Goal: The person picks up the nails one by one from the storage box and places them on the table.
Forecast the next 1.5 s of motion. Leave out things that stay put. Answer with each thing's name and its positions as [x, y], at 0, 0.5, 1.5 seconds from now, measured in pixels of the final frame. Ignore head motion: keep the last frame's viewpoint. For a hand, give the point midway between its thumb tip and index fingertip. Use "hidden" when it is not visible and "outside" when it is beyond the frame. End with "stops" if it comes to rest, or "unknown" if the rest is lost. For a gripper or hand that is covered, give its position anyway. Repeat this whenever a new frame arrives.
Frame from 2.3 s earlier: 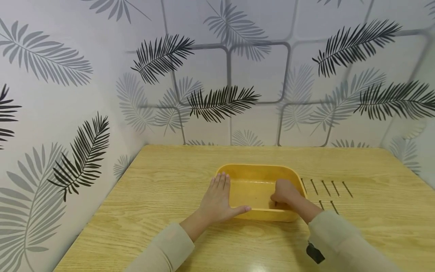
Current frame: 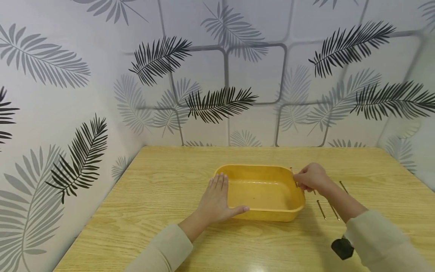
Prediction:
dark metal nail: [294, 178] [307, 178] [331, 188]
right hand: [290, 178] [302, 181] [324, 190]

